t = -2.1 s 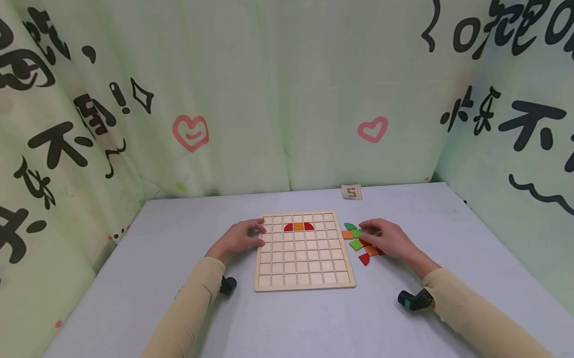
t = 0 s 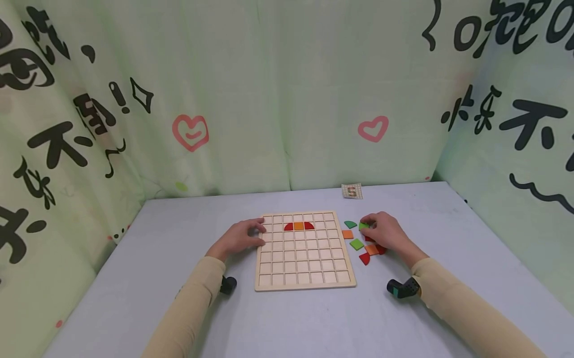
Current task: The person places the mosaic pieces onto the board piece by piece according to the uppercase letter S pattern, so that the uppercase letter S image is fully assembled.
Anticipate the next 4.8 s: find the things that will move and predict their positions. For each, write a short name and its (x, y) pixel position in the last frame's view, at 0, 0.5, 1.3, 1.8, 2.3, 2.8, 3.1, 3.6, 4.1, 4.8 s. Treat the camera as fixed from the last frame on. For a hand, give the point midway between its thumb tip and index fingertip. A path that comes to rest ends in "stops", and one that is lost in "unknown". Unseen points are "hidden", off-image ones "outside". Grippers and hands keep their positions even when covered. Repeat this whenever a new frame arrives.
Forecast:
light green square tile: (364, 227) (363, 225) (343, 224) (314, 233) (293, 235) (290, 236) stops
right hand: (366, 225) (365, 222) (346, 223) (317, 232) (297, 234) (296, 233) (295, 233) (295, 233) (295, 233) (320, 225)

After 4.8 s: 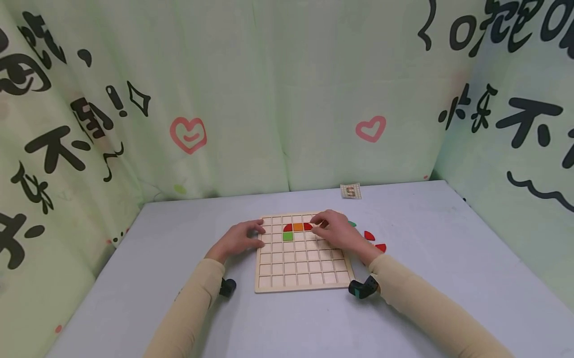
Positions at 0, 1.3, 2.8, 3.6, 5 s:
dark green quarter-circle tile: (352, 224) (352, 224) (352, 226) (348, 223) (289, 244)
right hand: (319, 225) (364, 222) (358, 223) (353, 221) (296, 245)

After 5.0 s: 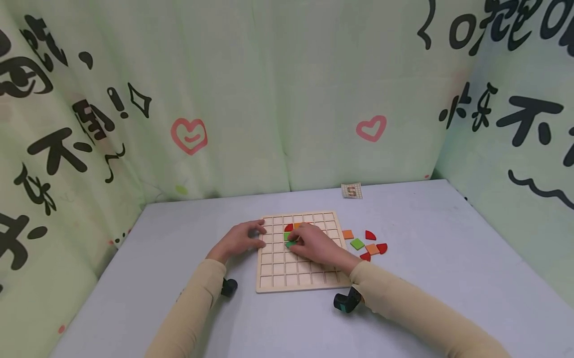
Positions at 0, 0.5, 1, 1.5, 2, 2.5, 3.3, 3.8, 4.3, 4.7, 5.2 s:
right hand: (297, 245) (296, 246) (296, 244) (296, 244) (301, 236) (335, 222) (358, 228) stops

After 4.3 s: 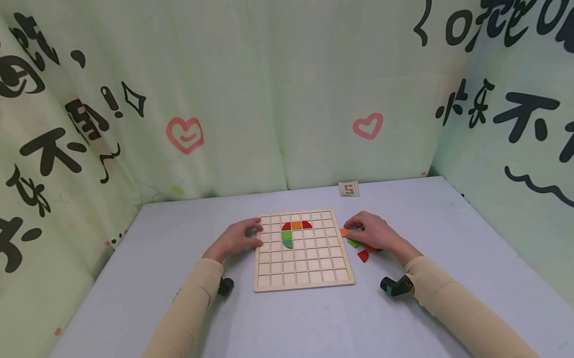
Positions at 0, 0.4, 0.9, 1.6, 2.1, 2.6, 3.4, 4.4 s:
orange square tile: (345, 232) (345, 233) (346, 229) (348, 227) (347, 226) (331, 227) (304, 244) (298, 244)
right hand: (353, 230) (352, 230) (352, 227) (353, 225) (352, 224) (336, 226) (309, 242) (304, 243)

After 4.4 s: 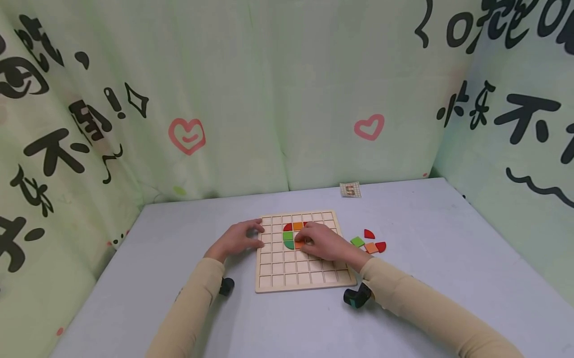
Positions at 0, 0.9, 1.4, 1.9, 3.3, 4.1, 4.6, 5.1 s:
right hand: (305, 243) (306, 243) (305, 243) (315, 239) (373, 232) (372, 233) (371, 231) (364, 227)

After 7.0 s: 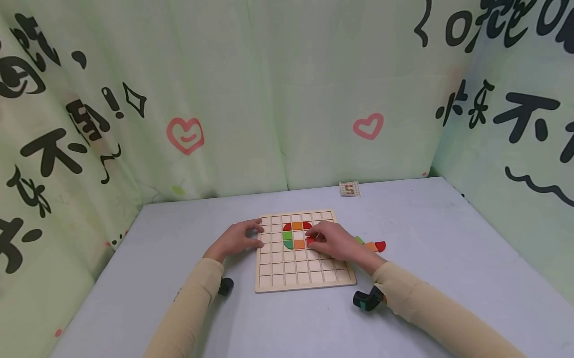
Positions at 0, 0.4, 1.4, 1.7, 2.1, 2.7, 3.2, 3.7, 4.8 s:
right hand: (316, 239) (315, 242) (320, 239) (335, 236) (362, 232) (377, 235) (370, 236) (364, 238) (361, 238)

